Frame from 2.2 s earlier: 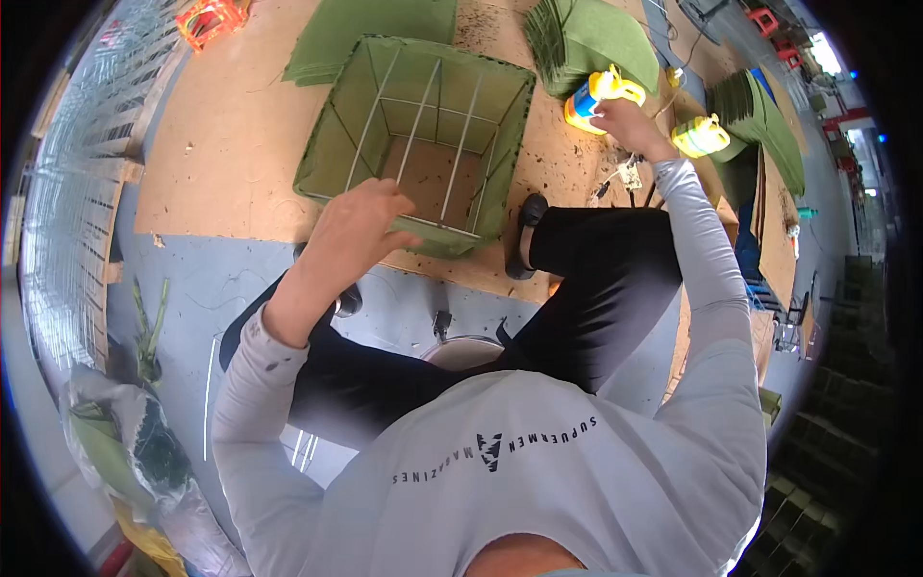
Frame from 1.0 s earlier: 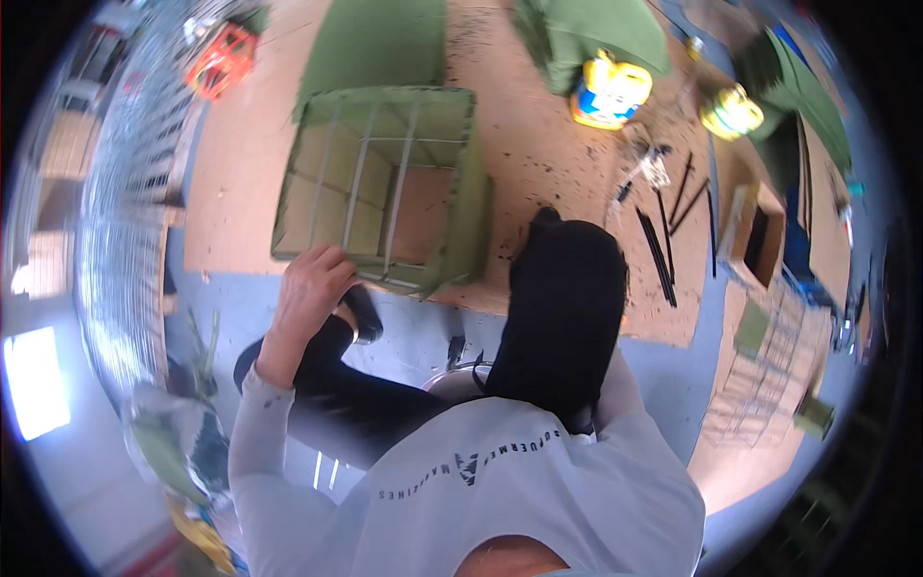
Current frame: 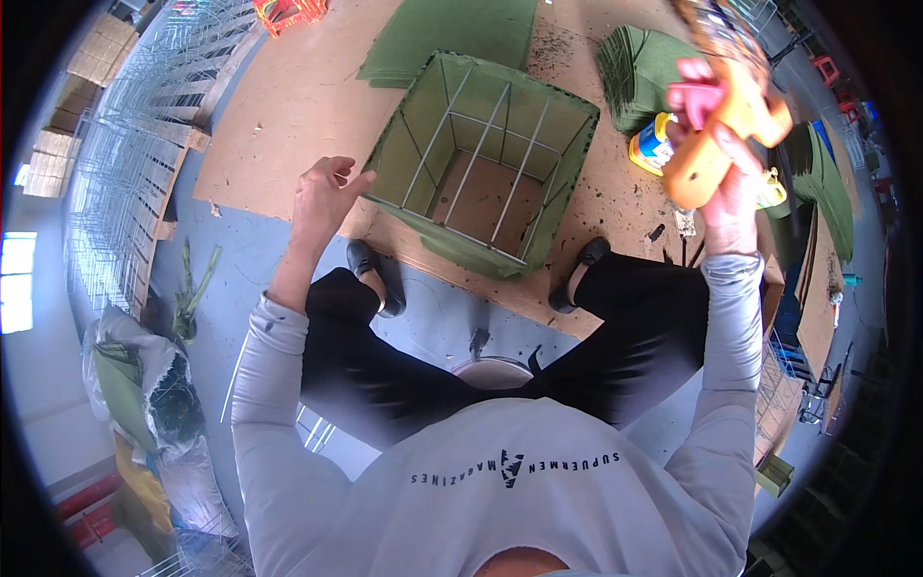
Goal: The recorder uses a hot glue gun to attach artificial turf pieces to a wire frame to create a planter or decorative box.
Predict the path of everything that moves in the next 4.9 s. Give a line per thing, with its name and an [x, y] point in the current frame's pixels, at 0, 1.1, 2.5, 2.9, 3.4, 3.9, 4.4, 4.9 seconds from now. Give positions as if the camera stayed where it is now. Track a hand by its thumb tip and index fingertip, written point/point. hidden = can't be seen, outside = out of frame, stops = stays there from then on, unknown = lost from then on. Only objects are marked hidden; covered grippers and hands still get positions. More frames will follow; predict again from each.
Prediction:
orange hot glue gun: [728, 101] [463, 163] [451, 171] [451, 169] [450, 168] [449, 170] [446, 165] [455, 169]
left hand: [366, 177]/[350, 166] [347, 175]/[343, 172] [346, 177]/[342, 179] [341, 185]/[339, 190] [342, 182]/[337, 187] [343, 184]/[339, 190] [344, 183]/[338, 190] [343, 196]/[340, 209]
right hand: [719, 125]/[696, 67] [431, 188]/[426, 193] [423, 196]/[420, 195] [424, 204]/[426, 204] [423, 201]/[424, 201] [423, 205]/[425, 206] [417, 198]/[422, 202] [429, 204]/[434, 210]

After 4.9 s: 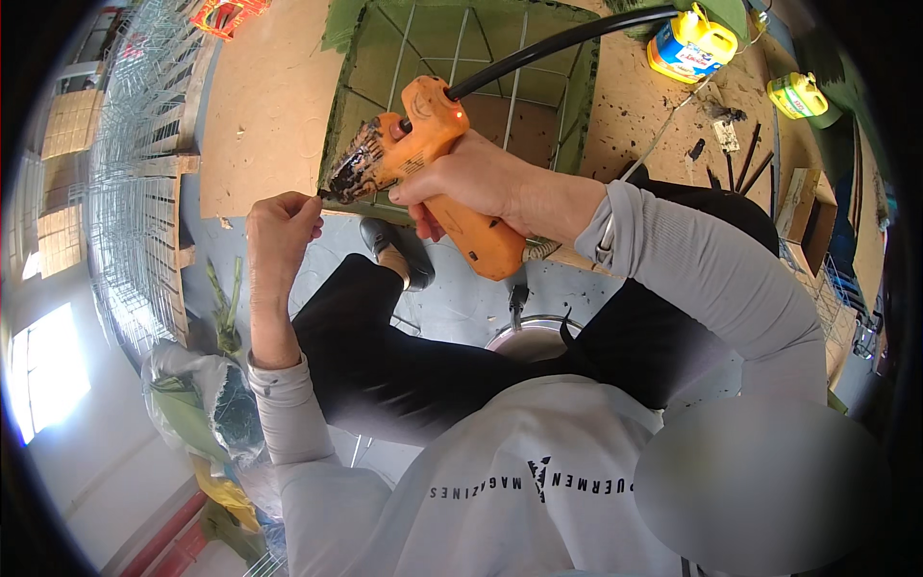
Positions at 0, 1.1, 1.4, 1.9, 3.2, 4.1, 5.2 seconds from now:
orange hot glue gun: [420, 140] [449, 147] [458, 146] [463, 146] [485, 152] [500, 150] [535, 157]
right hand: [397, 195]/[407, 199] [426, 204]/[441, 209] [434, 202]/[450, 207] [441, 207]/[452, 205] [448, 195]/[464, 198] [463, 195]/[484, 198] [505, 201]/[521, 204]

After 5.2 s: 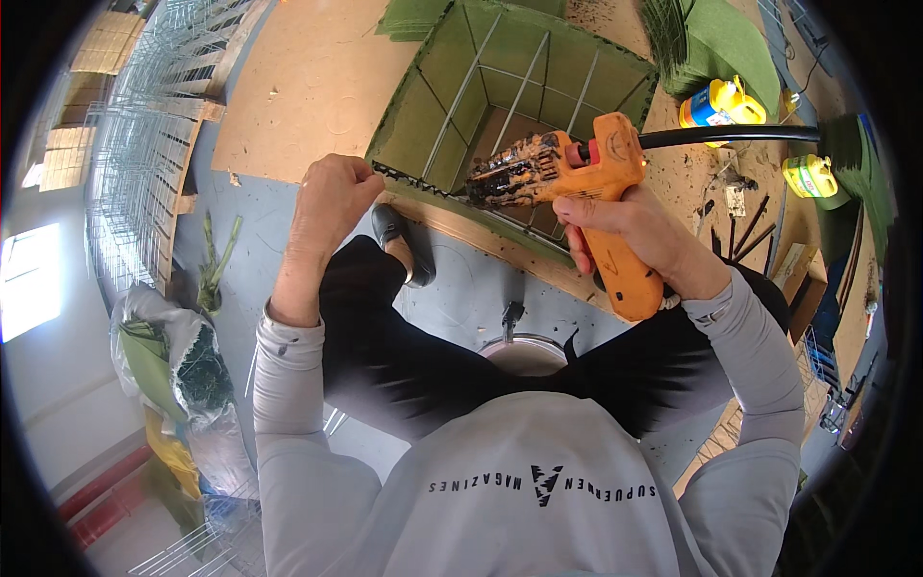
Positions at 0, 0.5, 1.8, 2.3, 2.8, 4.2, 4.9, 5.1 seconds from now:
orange hot glue gun: [588, 176] [600, 183] [627, 196] [625, 201] [636, 204] [656, 228] [664, 239] [658, 239]
left hand: [373, 177]/[362, 192] [372, 176]/[361, 192] [373, 177]/[361, 192] [376, 174]/[363, 183] [462, 229]/[463, 219] [478, 226]/[480, 220] [485, 231]/[485, 226] [489, 231]/[487, 227]
right hand: [557, 207]/[564, 215] [571, 215]/[580, 224] [605, 228]/[602, 230] [595, 238]/[599, 237] [606, 242]/[613, 245] [632, 262]/[631, 249] [639, 270]/[640, 261] [633, 269]/[634, 258]

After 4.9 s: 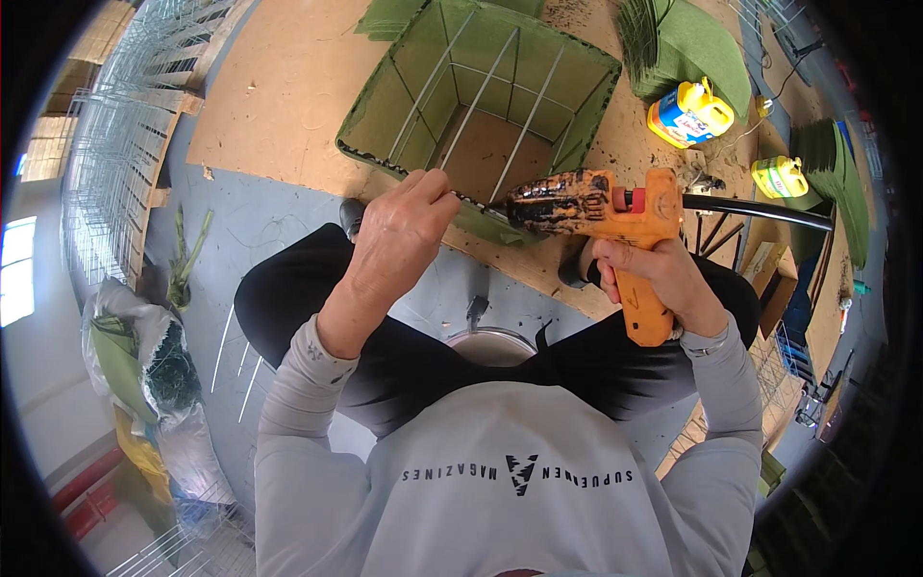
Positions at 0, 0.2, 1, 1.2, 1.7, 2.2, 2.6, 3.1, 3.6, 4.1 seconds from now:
green fabric-covered wire box: [480, 115] [480, 115] [479, 117] [479, 117] [474, 114] [470, 120] [474, 120] [472, 124] [474, 128] [472, 133]
orange hot glue gun: [623, 216] [617, 216] [633, 227] [636, 224] [636, 215] [633, 202] [634, 206] [646, 215] [648, 220] [660, 222]
left hand: [447, 213]/[447, 208] [450, 214]/[449, 209] [451, 220]/[455, 216] [457, 228]/[465, 222] [476, 248]/[487, 231] [486, 258]/[494, 234] [485, 250]/[496, 233] [484, 255]/[495, 237] [492, 266]/[506, 241] [509, 280]/[517, 251]
right hand: [598, 246]/[600, 240] [591, 245]/[594, 236] [611, 257]/[608, 259] [612, 255]/[610, 245] [613, 251]/[624, 254] [613, 235]/[621, 233] [612, 242]/[619, 244] [627, 252]/[630, 250] [626, 256]/[641, 259] [640, 277]/[659, 265]

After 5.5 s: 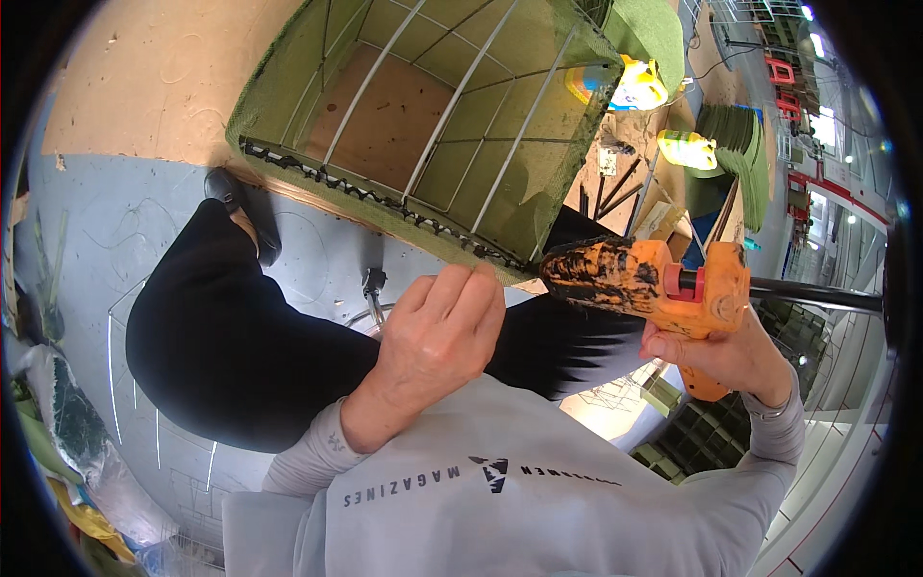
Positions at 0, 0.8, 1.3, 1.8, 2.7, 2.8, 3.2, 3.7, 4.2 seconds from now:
green fabric-covered wire box: [424, 115] [429, 115] [439, 116] [443, 118] [424, 110] [421, 106] [422, 95] [432, 83] [486, 90]
orange hot glue gun: [671, 293] [672, 292] [673, 298] [630, 327] [647, 320] [646, 316] [647, 291] [759, 246] [626, 251]
left hand: [476, 314]/[490, 284] [481, 311]/[493, 286] [488, 306]/[495, 285] [493, 305]/[496, 285] [481, 294]/[486, 271] [479, 293]/[484, 270] [469, 285]/[478, 269] [451, 268]/[459, 258] [461, 261]/[467, 258]
right hand: [648, 353]/[648, 324] [643, 350]/[664, 318] [643, 351]/[665, 307] [631, 374]/[654, 345] [623, 367]/[652, 338] [620, 362]/[649, 338] [614, 337]/[637, 293] [753, 270]/[731, 221] [636, 250]/[622, 234]

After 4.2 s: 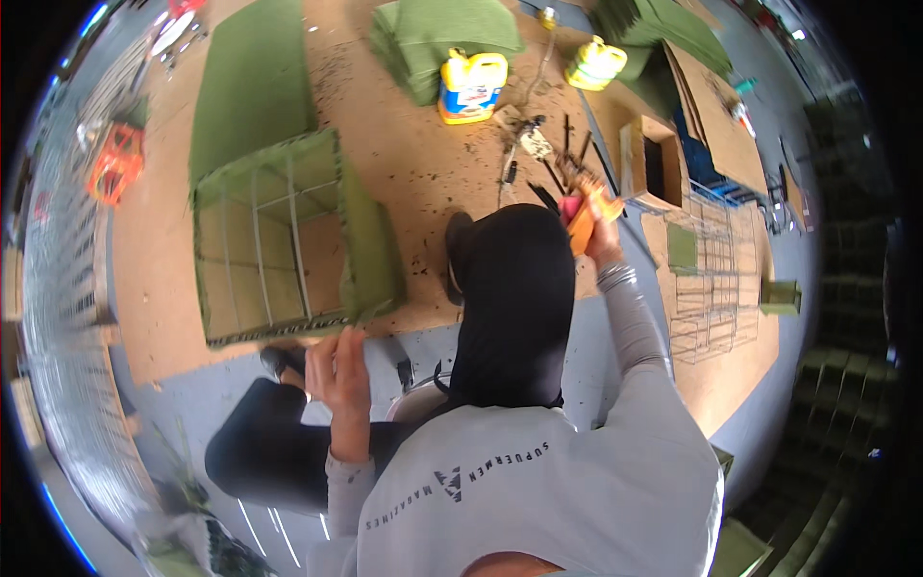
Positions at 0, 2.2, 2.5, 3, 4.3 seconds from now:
green fabric-covered wire box: [286, 238] [252, 274] stops
left hand: [356, 332]/[348, 330] [213, 307]/[199, 294] [212, 429]/[135, 329] [233, 425]/[222, 376] [336, 372]/[338, 347]
right hand: [593, 198]/[574, 195] [416, 49]/[404, 61] [186, 416]/[151, 406] [272, 446]/[240, 410] [317, 327]/[308, 344]

